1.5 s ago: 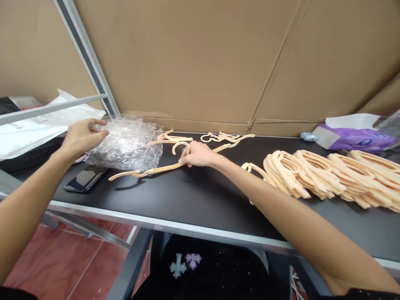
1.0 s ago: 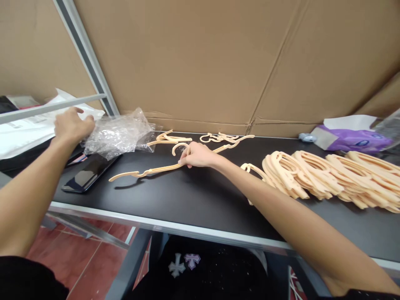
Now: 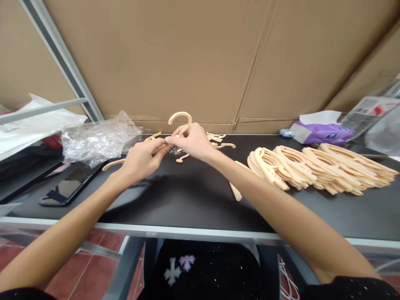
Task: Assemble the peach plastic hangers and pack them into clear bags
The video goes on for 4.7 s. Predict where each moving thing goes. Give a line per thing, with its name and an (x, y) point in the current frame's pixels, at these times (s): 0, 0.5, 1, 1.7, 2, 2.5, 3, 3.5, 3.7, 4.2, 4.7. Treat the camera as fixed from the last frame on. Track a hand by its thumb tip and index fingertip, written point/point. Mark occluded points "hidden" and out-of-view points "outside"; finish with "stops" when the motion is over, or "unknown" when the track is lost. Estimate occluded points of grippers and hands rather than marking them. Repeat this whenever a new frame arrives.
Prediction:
peach folding hanger: (178, 137) (157, 125) (194, 114) (195, 118) (183, 133) (176, 138) (173, 171) (172, 188) (170, 190) (198, 202) (237, 176)
left hand: (166, 148)/(170, 145) (149, 139)/(153, 142) (158, 149)/(153, 148) (146, 136)/(140, 137) (162, 150)/(157, 138) (162, 151)/(158, 148) (161, 148)/(155, 141) (173, 161)/(172, 162) (172, 160)/(172, 162) (172, 164)/(174, 167) (173, 166)/(175, 168)
right hand: (167, 139)/(172, 141) (202, 119)/(201, 122) (198, 139)/(202, 148) (207, 143)/(207, 148) (204, 151)/(204, 154) (198, 147)/(193, 147) (192, 168)/(191, 156) (182, 178)/(180, 169) (189, 196)/(176, 182) (210, 218)/(206, 196) (235, 181)/(243, 176)

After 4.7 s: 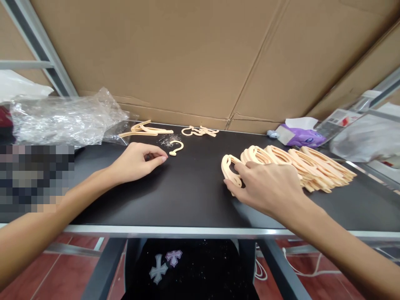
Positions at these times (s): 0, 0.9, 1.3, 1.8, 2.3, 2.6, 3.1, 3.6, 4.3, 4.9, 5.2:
peach hanger hook: (177, 148) (172, 149) (175, 152) (182, 139) (169, 131) (158, 124) (149, 131) (162, 144) (162, 132) (160, 140) (162, 143)
peach hanger arm: hidden (142, 129) (141, 131) (154, 153) (166, 165) (157, 162) (170, 148) (179, 153) (184, 142) (191, 140) (189, 143)
left hand: (166, 158)/(167, 161) (152, 145)/(159, 140) (152, 141)/(157, 136) (154, 147)/(161, 142) (178, 150)/(181, 147) (168, 141)/(166, 140) (160, 146)/(157, 145) (169, 157)/(164, 157) (172, 147)/(166, 149) (169, 156)/(163, 147) (169, 161)/(163, 151)
right hand: (230, 177)/(237, 172) (166, 159)/(172, 162) (184, 162)/(181, 169) (196, 155)/(185, 147) (172, 150)/(178, 148) (166, 165)/(170, 160) (179, 145)/(175, 151) (185, 135)/(188, 146) (164, 148)/(168, 153) (178, 149)/(178, 149) (179, 155)/(178, 154)

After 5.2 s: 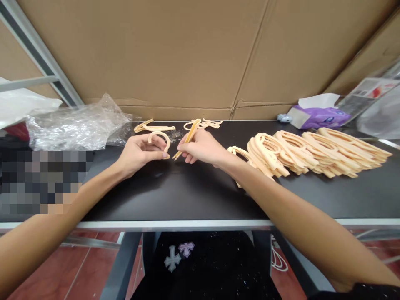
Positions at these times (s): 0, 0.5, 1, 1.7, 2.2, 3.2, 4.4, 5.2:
peach hanger hook: (160, 140) (157, 154) (160, 153) (165, 153) (154, 146) (194, 151) (176, 158) (165, 162)
peach hanger arm: (189, 137) (185, 140) (184, 147) (182, 141) (192, 125) (153, 167) (160, 161) hidden
peach hanger arm: hidden hidden hidden hidden (157, 128) (156, 130) (193, 142) (203, 142)
left hand: (170, 157)/(164, 148) (169, 158)/(167, 159) (168, 158)/(168, 160) (170, 158)/(169, 162) (171, 153)/(168, 146) (181, 170)/(177, 170) (179, 165)/(181, 165) (177, 163)/(180, 164)
right hand: (180, 151)/(179, 150) (180, 148)/(176, 151) (179, 152)/(175, 158) (180, 151)/(180, 160) (178, 136)/(181, 140) (167, 130)/(169, 129) (179, 151)/(187, 157) (191, 150)/(189, 150)

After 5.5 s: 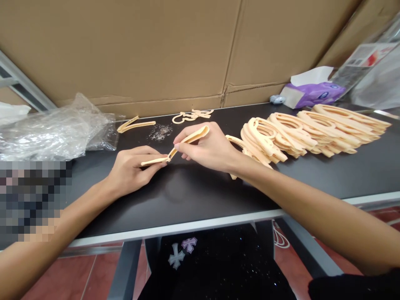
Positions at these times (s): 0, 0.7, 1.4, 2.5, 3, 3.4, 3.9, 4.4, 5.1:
peach hanger hook: (154, 162) (163, 164) (162, 164) (156, 134) (155, 134) (155, 131) (154, 130) (150, 138) hidden
peach hanger arm: hidden (134, 169) (133, 170) (129, 169) hidden hidden hidden hidden (114, 159)
peach hanger arm: (189, 140) (189, 153) (186, 145) (176, 159) (178, 159) (177, 158) (174, 155) (175, 154) (170, 152)
small peach hanger end piece: hidden hidden hidden hidden hidden hidden (204, 114) (205, 107) (197, 129)
peach hanger hook: (179, 118) (179, 118) (179, 118) hidden hidden hidden (175, 127) stops
left hand: (164, 162)/(169, 164) (164, 162)/(171, 163) (163, 162)/(170, 163) (157, 155)/(154, 147) (156, 155)/(163, 152) (155, 155)/(165, 151) (154, 154)/(164, 151) (153, 156)/(160, 157) (175, 151)/(173, 154)
right hand: (179, 146)/(176, 150) (181, 154)/(175, 159) (181, 151)/(180, 159) (190, 114)/(189, 117) (176, 129)/(179, 131) unknown

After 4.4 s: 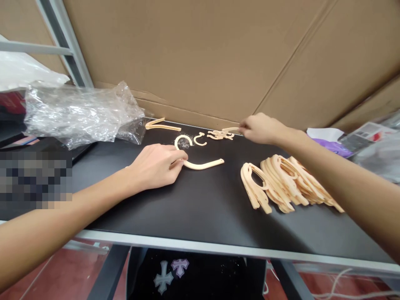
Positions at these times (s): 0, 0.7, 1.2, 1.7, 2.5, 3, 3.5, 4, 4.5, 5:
peach hanger hook: (182, 142) hidden hidden (179, 148) (162, 146) (161, 143) (163, 141) (159, 138) (161, 137) (166, 148)
peach hanger arm: hidden (150, 153) (155, 154) (151, 155) (145, 157) (144, 157) (140, 163) (139, 158) (135, 162) (136, 164)
peach hanger arm: (204, 165) (209, 162) (208, 163) (207, 163) (205, 171) (202, 173) (202, 172) (201, 169) (193, 166) (198, 169)
small peach hanger end piece: (233, 129) (241, 150) (233, 160) (235, 158) (231, 174) (230, 175) (230, 177) (230, 175) (239, 164) (231, 164)
small peach hanger end piece: hidden hidden hidden hidden hidden hidden hidden (238, 133) (222, 133) (219, 117)
left hand: (180, 161)/(184, 163) (212, 163)/(203, 164) (222, 165)/(207, 173) (213, 163)/(208, 162) (204, 172)/(207, 177) (204, 173)/(207, 179) (204, 174)/(206, 179) (203, 170)/(205, 175) (202, 166)/(203, 170) (207, 159)/(206, 154)
right hand: (238, 131)/(239, 135) (254, 149)/(255, 159) (226, 160)/(218, 159) (231, 156)/(232, 164) (231, 171)/(237, 182) (231, 173)/(232, 184) (230, 175)/(228, 185) (232, 165)/(232, 175) (229, 139)/(223, 138) (218, 122)/(224, 125)

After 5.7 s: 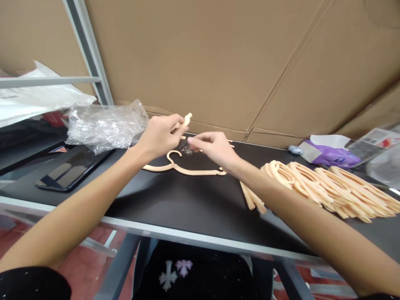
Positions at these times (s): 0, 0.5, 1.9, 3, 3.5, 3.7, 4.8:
peach hanger hook: (174, 156) (170, 140) (222, 110) (237, 127) (237, 114) (229, 122) (230, 123)
peach hanger arm: (156, 168) (155, 168) (193, 147) (201, 139) (205, 146) (209, 156) (211, 160)
peach hanger arm: (196, 172) (197, 163) (239, 141) (253, 148) (265, 146) stops
small peach hanger end piece: (223, 171) hidden (274, 148) (280, 156) (305, 152) (307, 150) (304, 146)
small peach hanger end piece: (185, 122) (176, 120) (191, 140) (175, 137) (182, 143) (187, 155) (185, 164)
left hand: (184, 127)/(184, 129) (178, 121)/(177, 129) (197, 143)/(193, 148) (187, 129)/(185, 137) (190, 145)/(187, 150) (193, 158)/(189, 161) (191, 167)/(186, 170)
right hand: (185, 141)/(187, 147) (185, 157)/(186, 161) (206, 138)/(211, 133) (216, 137)/(213, 136) (223, 140)/(220, 137) (224, 146)/(220, 145) (224, 151)/(221, 147)

